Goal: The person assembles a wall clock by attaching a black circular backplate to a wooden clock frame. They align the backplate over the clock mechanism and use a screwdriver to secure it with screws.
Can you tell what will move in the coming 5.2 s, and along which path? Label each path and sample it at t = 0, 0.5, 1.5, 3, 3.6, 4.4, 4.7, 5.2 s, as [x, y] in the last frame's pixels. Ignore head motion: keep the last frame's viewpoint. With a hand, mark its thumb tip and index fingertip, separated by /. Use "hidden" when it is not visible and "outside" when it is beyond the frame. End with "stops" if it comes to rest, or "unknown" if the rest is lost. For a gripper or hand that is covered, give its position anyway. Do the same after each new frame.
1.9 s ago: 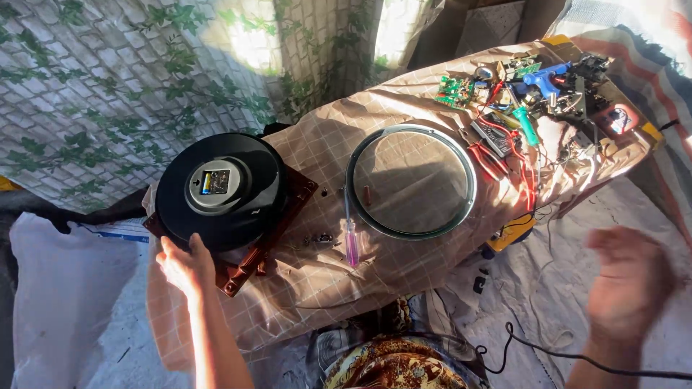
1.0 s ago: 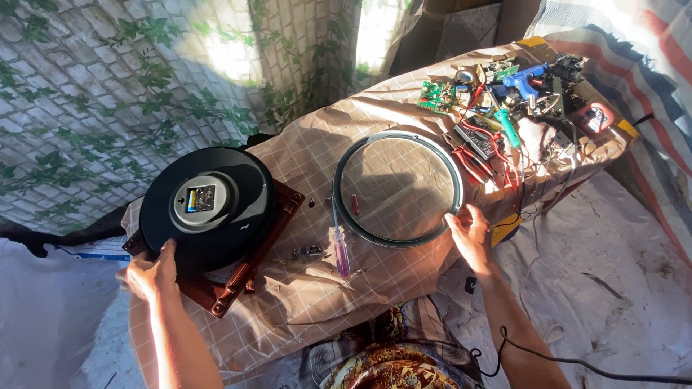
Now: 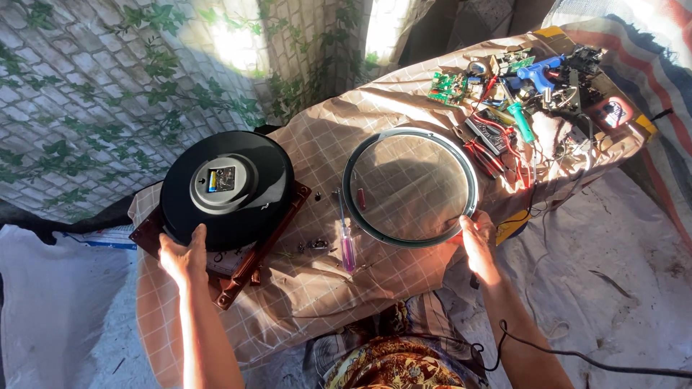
black round clock backplate: [226, 189] [227, 189] [241, 184] [336, 140] [327, 171] [400, 186] stops
round clock rim with glass: [410, 187] [410, 186] [413, 189] [476, 188] [421, 188] hidden hidden hidden
left hand: [202, 226]/[161, 234] [207, 226]/[185, 234] [217, 219]/[213, 226] [315, 204]/[305, 201] [293, 220]/[279, 215] [364, 196]/[340, 177] [368, 198]/[332, 186] [357, 198]/[335, 191]
right hand: [462, 215]/[465, 213] [451, 218]/[467, 208] [456, 216]/[458, 205] [517, 227]/[521, 219] [451, 212]/[455, 204] [461, 217]/[459, 211] [455, 211]/[466, 204] [455, 212]/[469, 200]

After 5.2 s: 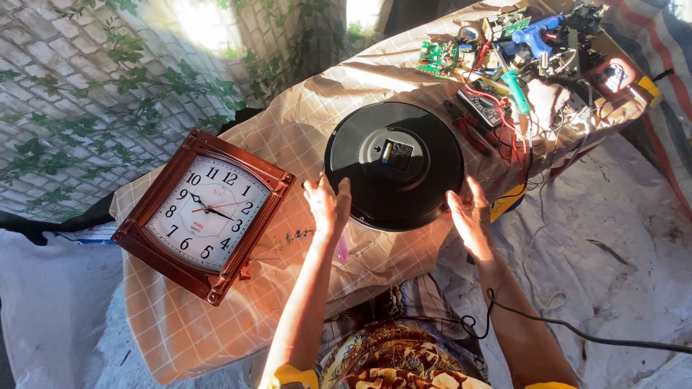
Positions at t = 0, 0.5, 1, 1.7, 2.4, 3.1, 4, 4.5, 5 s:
black round clock backplate: [394, 165] [395, 166] [394, 168] [395, 167] [396, 168] [393, 180] [395, 186] stops
screwdriver with purple handle: [342, 247] [342, 247] [349, 247] [302, 193] [300, 207] [298, 216] stops
left hand: [346, 181]/[323, 174] [329, 193]/[325, 172] [344, 219]/[326, 185] [314, 213]/[312, 200] [325, 183]/[329, 172] [322, 190]/[323, 180] [327, 186]/[330, 182] [321, 188]/[325, 180] [322, 189]/[326, 180]
right hand: [449, 190]/[464, 176] [447, 188]/[467, 172] [445, 192]/[463, 183] [449, 189]/[462, 176] [449, 189]/[467, 174] [445, 201]/[467, 176] [446, 200]/[471, 170] [371, 209]/[399, 152] [379, 201]/[392, 153]

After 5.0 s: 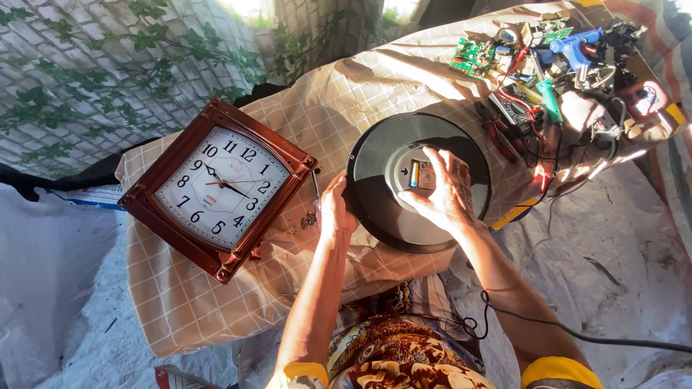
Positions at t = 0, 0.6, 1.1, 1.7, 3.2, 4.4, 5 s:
black round clock backplate: [418, 182] [418, 177] [420, 173] [415, 180] [415, 171] [414, 160] [421, 162]
left hand: [345, 176]/[350, 167] [345, 175]/[350, 166] [346, 175]/[351, 168] [346, 174]/[352, 167] [342, 153]/[343, 142] [368, 153]/[359, 132] [370, 186]/[346, 173]
right hand: [405, 195]/[425, 147] [408, 195]/[431, 148] [417, 191]/[448, 145] [405, 195]/[428, 156] [458, 213]/[477, 195] [458, 179]/[463, 183] [466, 200]/[473, 191]

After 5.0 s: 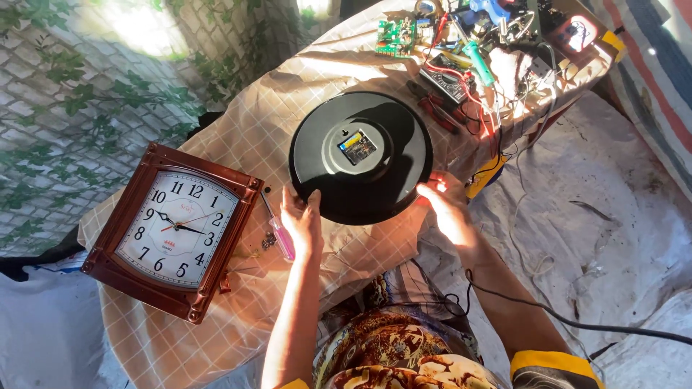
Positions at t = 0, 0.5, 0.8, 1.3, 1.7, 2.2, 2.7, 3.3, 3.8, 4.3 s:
black round clock backplate: [361, 158] [355, 160] [346, 125] [358, 119] [367, 133] [372, 137] [379, 136] [383, 142] [376, 148] [358, 163]
left hand: [317, 194]/[292, 186] [312, 186]/[302, 178] [295, 161]/[284, 150] [307, 149]/[297, 137] [312, 153]/[305, 141] [316, 190]/[315, 168] [336, 193]/[325, 187] [320, 181]/[316, 164] [304, 214]/[300, 206] [290, 224]/[284, 216]
right hand: [413, 184]/[421, 173] [409, 189]/[412, 177] [410, 164]/[412, 157] [415, 153]/[424, 147] [424, 173]/[428, 161] [420, 171]/[430, 162] [426, 176]/[436, 169] [437, 186]/[443, 176] [428, 190]/[436, 176] [408, 203]/[416, 190]

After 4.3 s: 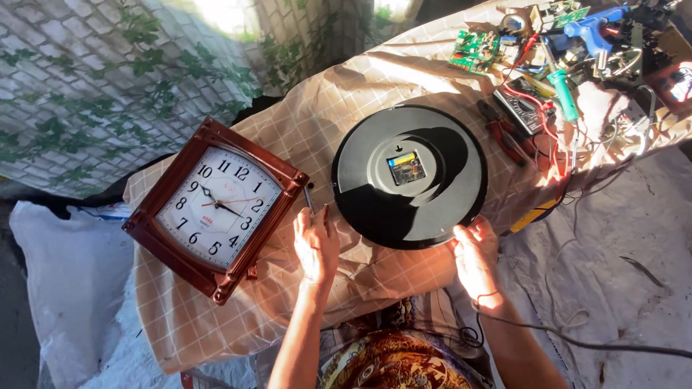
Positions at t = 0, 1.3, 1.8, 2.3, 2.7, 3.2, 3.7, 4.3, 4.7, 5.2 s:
screwdriver with purple handle: [309, 206] [309, 206] [309, 206] [309, 206] [309, 206] [309, 206] [313, 229] [321, 222] stops
left hand: [328, 224]/[324, 215] [299, 264]/[297, 254] [299, 242]/[298, 240] [313, 244]/[312, 241] [366, 249]/[359, 245] [342, 231]/[336, 220] [324, 242]/[311, 226] [327, 243]/[316, 224] [263, 257]/[251, 238] [246, 267]/[234, 248]
right hand: [455, 228]/[466, 216] [479, 240]/[486, 223] [478, 231]/[481, 215] [434, 238]/[431, 227] [368, 252]/[365, 251] [350, 225]/[351, 224] [339, 188]/[340, 186] [343, 212]/[346, 212] [355, 230]/[352, 231] [347, 240]/[347, 240]

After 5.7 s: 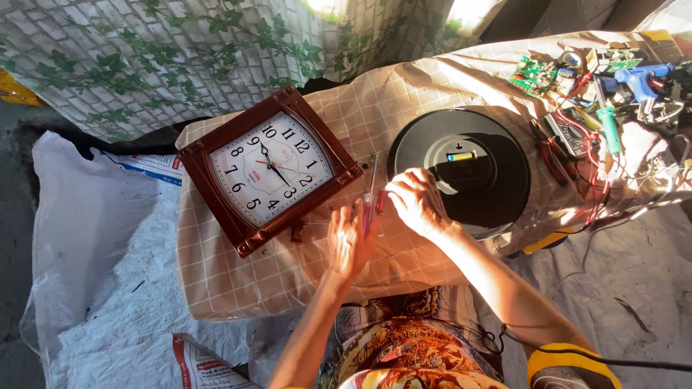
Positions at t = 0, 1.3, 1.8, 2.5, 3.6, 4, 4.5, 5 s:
screwdriver with purple handle: [370, 196] [369, 214] [366, 216] [368, 213] [355, 218] stops
left hand: [371, 223]/[362, 203] [365, 241]/[365, 222] [363, 241]/[364, 223] [365, 237]/[366, 219] [416, 229]/[411, 203] [404, 227]/[407, 206] stops
right hand: [392, 194]/[388, 191] [374, 154]/[370, 153] [364, 159]/[362, 161] [392, 136]/[390, 131] [499, 111]/[496, 112] [498, 121]/[497, 122] [480, 104]/[479, 108] [453, 105]/[456, 109]

